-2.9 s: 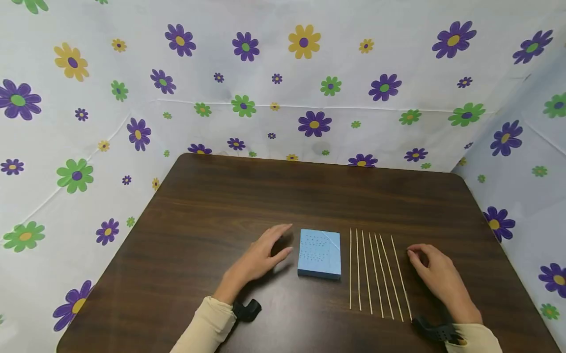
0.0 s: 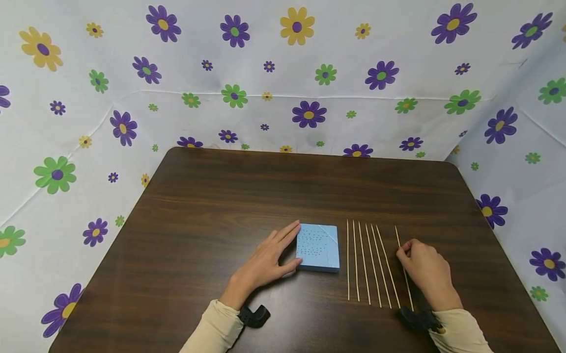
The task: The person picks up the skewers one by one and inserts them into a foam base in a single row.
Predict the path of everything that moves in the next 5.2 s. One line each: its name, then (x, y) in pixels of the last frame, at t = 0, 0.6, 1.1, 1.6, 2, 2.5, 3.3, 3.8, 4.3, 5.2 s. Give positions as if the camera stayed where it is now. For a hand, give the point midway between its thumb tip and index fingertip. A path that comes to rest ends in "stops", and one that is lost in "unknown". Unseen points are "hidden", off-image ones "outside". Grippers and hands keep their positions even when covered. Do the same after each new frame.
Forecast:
thin wooden skewer: (404, 269) (408, 268) (406, 269) (405, 255) (383, 241) (358, 204) (313, 196) (310, 196) (307, 199) (307, 200)
right hand: (406, 254) (405, 256) (407, 263) (400, 242) (380, 227) (348, 217) (308, 208) (306, 207) (305, 210) (314, 210)

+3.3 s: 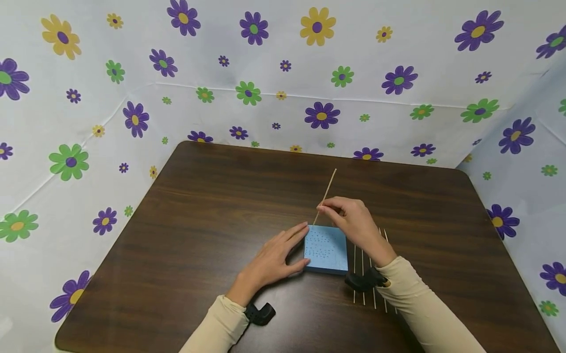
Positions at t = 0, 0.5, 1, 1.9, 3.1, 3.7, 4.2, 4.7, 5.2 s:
thin wooden skewer: (392, 269) (392, 269) (392, 269) (392, 269) (392, 269) (392, 269) (395, 271) (401, 272) (406, 271)
right hand: (320, 209) (318, 208) (317, 211) (326, 212) (403, 235) (400, 253) (397, 258) (401, 261) (402, 265)

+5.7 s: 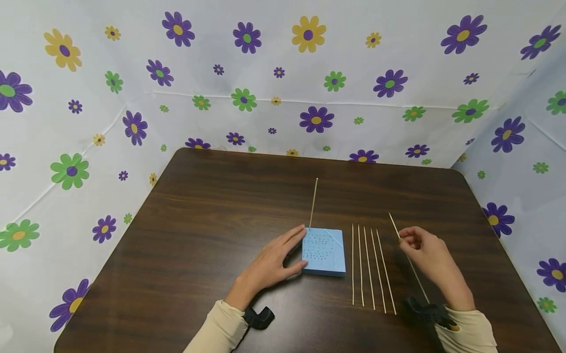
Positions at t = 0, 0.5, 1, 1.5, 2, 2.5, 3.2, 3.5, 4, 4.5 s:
thin wooden skewer: (409, 258) (380, 236) (368, 219) (344, 204) (327, 200) (322, 201) (321, 203) stops
right hand: (403, 241) (384, 227) (369, 225) (336, 216) (321, 212) (316, 213) (315, 215) (316, 216) (314, 218) (313, 220)

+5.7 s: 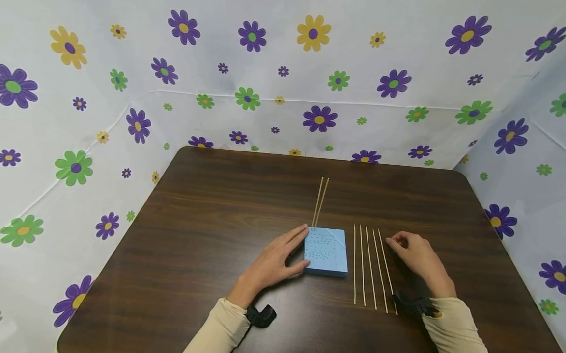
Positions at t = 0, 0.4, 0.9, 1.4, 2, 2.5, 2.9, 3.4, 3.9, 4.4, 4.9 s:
thin wooden skewer: (387, 272) (388, 271) (389, 271) (395, 269) (394, 237) (376, 201) (342, 198) (330, 202) (327, 202) stops
right hand: (391, 243) (388, 253) (387, 255) (393, 257) (390, 219) (368, 213) (336, 213) (325, 215) stops

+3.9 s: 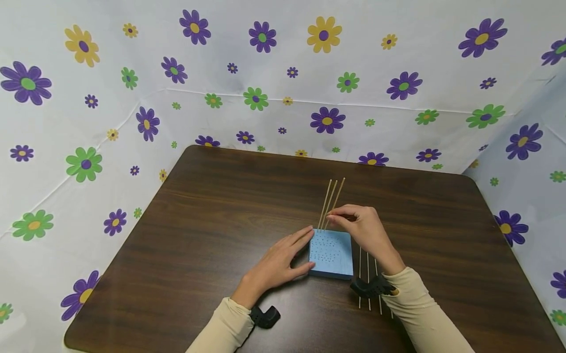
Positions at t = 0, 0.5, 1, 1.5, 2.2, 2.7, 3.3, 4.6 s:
thin wooden skewer: (386, 276) (386, 276) (386, 276) (386, 276) (386, 276) (388, 276) (397, 273) (370, 210)
right hand: (330, 218) (329, 220) (329, 220) (355, 221) (390, 248) (386, 256) (397, 261) (365, 224)

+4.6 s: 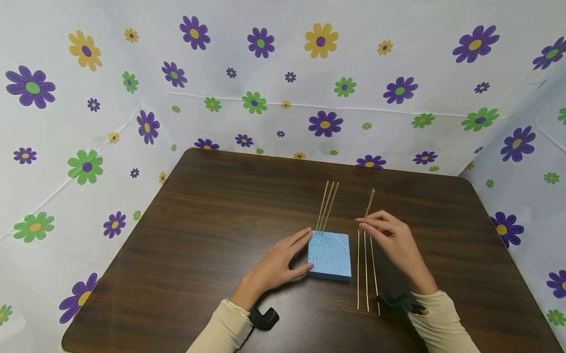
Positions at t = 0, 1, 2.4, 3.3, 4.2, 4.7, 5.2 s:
thin wooden skewer: (367, 212) (337, 204) stops
right hand: (362, 226) (332, 220) (330, 224) (331, 225) (333, 228) (376, 235) (377, 253)

